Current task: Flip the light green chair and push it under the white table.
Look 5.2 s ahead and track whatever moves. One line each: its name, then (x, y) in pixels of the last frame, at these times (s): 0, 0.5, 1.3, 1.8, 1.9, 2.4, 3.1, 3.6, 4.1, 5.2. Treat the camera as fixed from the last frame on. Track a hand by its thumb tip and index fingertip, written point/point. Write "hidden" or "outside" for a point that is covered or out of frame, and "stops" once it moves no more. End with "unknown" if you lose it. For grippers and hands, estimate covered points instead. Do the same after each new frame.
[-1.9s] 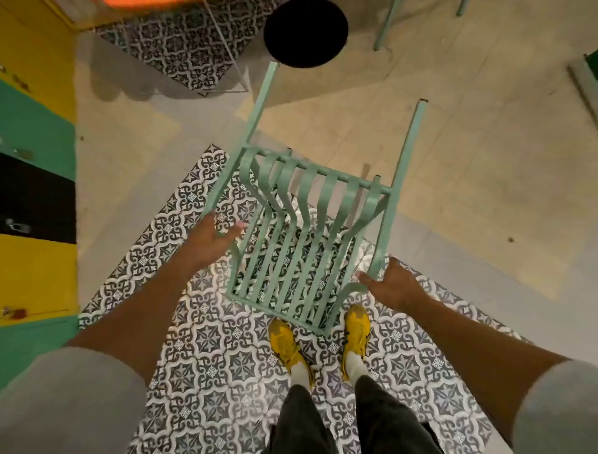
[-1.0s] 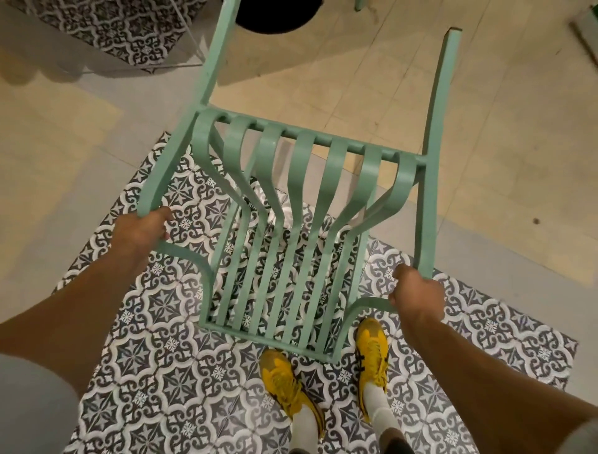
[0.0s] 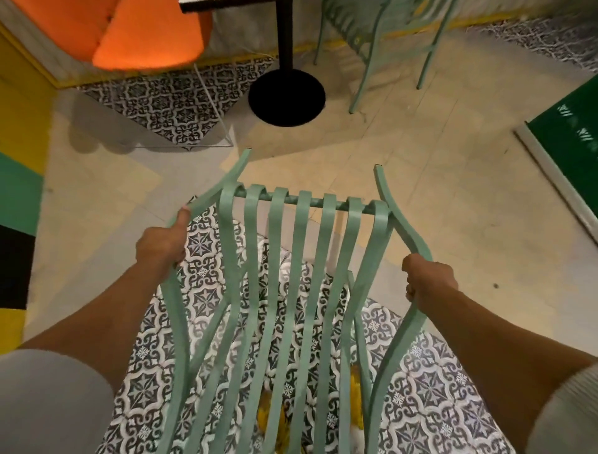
light green slatted chair: (292, 304) (294, 294) (298, 287) (307, 293) (308, 294) (310, 275) (324, 286) (342, 296) (333, 298) (454, 274)
left hand: (187, 205)/(181, 248) (195, 182)/(188, 219) (205, 258)/(201, 274) (211, 265)/(205, 277) (212, 260)/(205, 272) (215, 262)/(209, 279) (241, 277)/(218, 259) (332, 417)/(287, 345) (278, 375)/(280, 346) (441, 376)/(413, 344)
right hand: (407, 263)/(409, 275) (394, 286)/(385, 312) (405, 247)/(400, 262) (412, 237)/(412, 248) (408, 235)/(410, 249) (406, 273)/(419, 284) (411, 276)/(426, 268) (386, 387)/(405, 357) (405, 380)/(414, 363) (531, 348)/(541, 329)

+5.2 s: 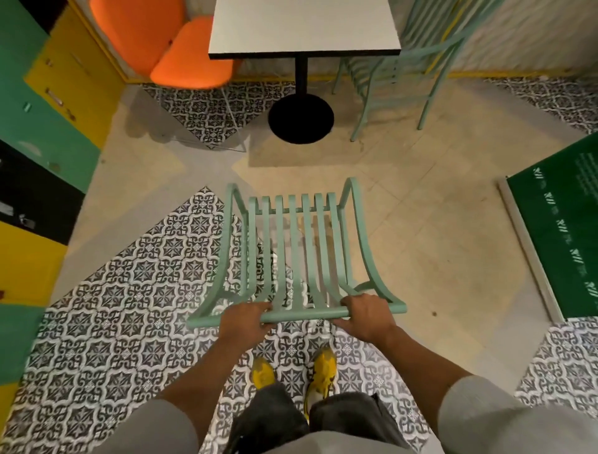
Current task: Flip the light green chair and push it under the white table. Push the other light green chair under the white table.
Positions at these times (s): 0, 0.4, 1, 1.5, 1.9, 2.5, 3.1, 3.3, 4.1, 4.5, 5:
light green slatted chair: (295, 264) (295, 265) (298, 240) (294, 196) (299, 155) (300, 117) (299, 104) (362, 69) stops
left hand: (274, 320)/(270, 302) (262, 319)/(263, 309) (279, 282)/(272, 277) (272, 218)/(274, 207) (276, 164)/(275, 156) (283, 113)/(274, 113) (297, 90)/(278, 94) (320, 62)/(301, 68) (496, 13)/(470, 4) (520, 9)/(490, 1) outside
right hand: (327, 315)/(347, 311) (318, 317)/(346, 309) (330, 272)/(348, 265) (318, 207)/(340, 208) (320, 160)/(338, 164) (318, 109)/(335, 113) (324, 92)/(337, 95) (342, 69)/(355, 80) (517, 34)/(538, 31) (544, 24)/(557, 20) outside

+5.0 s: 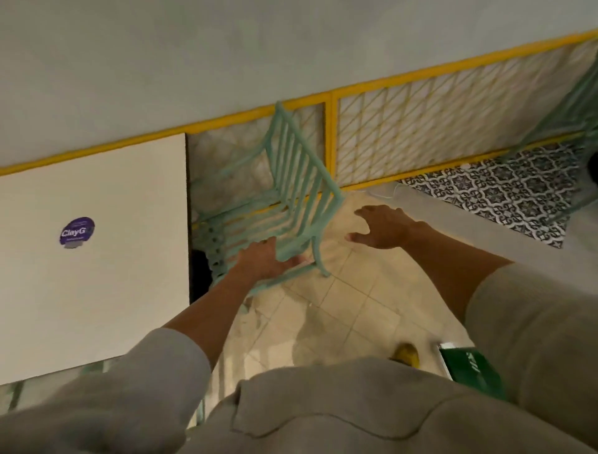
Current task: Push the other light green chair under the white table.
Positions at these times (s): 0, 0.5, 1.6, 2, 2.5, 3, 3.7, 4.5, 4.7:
light green slatted chair: (276, 211) (276, 211) (276, 191) (281, 186) (286, 177) (267, 185) (256, 185) (132, 294) (132, 294)
left hand: (306, 256)/(275, 239) (346, 183)/(307, 199) (325, 178)/(316, 187) (328, 185)/(313, 185) (328, 171)/(319, 180) (305, 184)/(296, 187) (299, 178)/(291, 188) (300, 156)/(281, 181) (290, 160)/(267, 193)
right hand: (345, 235)/(356, 208) (346, 156)/(334, 146) (305, 139)/(297, 146) (312, 139)/(305, 144) (319, 131)/(311, 131) (297, 138)/(289, 139) (292, 137)/(285, 135) (296, 132)/(275, 140) (278, 144)/(253, 152)

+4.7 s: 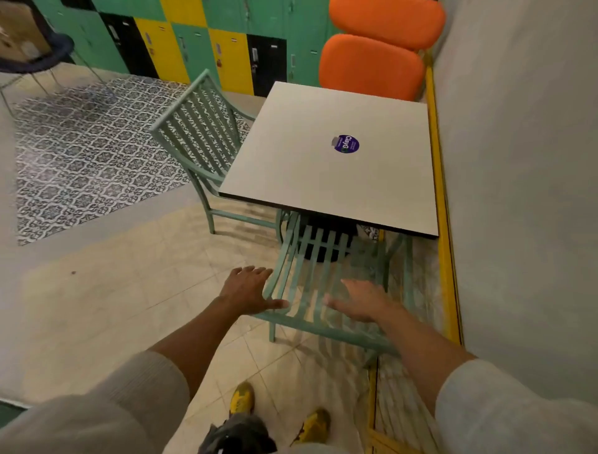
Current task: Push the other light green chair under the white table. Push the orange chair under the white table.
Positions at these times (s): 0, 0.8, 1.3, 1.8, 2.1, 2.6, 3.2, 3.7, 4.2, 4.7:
light green slatted chair: (210, 150) (210, 150) (210, 150) (210, 150) (213, 131) (217, 125) (216, 129) (274, 55) stops
left hand: (291, 301)/(273, 265) (109, 207)/(110, 180) (101, 157)/(109, 136) (150, 99)/(164, 86) (186, 88)/(202, 87) (182, 86)/(201, 94) (196, 92)/(202, 99) (182, 85)/(209, 89) (199, 33)/(226, 29) outside
right hand: (321, 297)/(342, 275) (134, 197)/(163, 180) (135, 155)/(166, 151) (150, 99)/(178, 120) (171, 91)/(196, 121) (165, 106)/(174, 118) (170, 118)/(175, 125) (170, 87)/(187, 113) (202, 31)/(223, 48) outside/(266, 8)

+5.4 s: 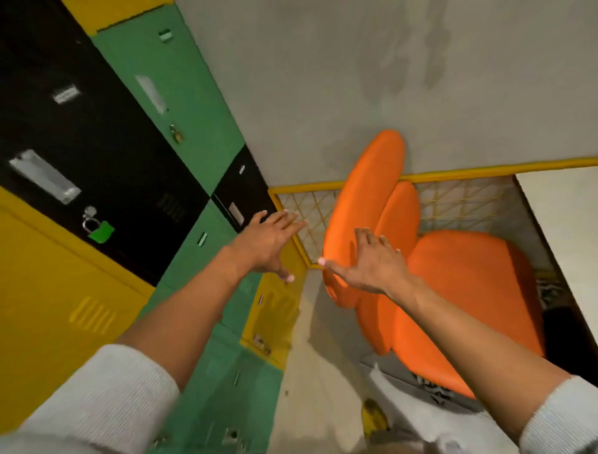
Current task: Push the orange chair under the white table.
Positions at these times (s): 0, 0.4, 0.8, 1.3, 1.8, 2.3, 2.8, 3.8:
orange padded chair: (402, 262) (402, 262) (402, 249) (396, 252) (391, 242) (418, 237) (413, 227) (400, 223)
left hand: (296, 281)/(304, 216) (330, 195)/(365, 168) (344, 168)/(376, 182) (336, 173)/(372, 184) (333, 178)/(368, 184) (356, 186)/(383, 185) (358, 185)/(394, 186) (396, 173)/(405, 162)
right hand: (320, 259)/(358, 228) (336, 206)/(376, 192) (342, 192)/(386, 202) (330, 196)/(342, 228) (328, 207)/(342, 235) (360, 216)/(380, 246) (367, 215)/(380, 243) (406, 197)/(440, 213)

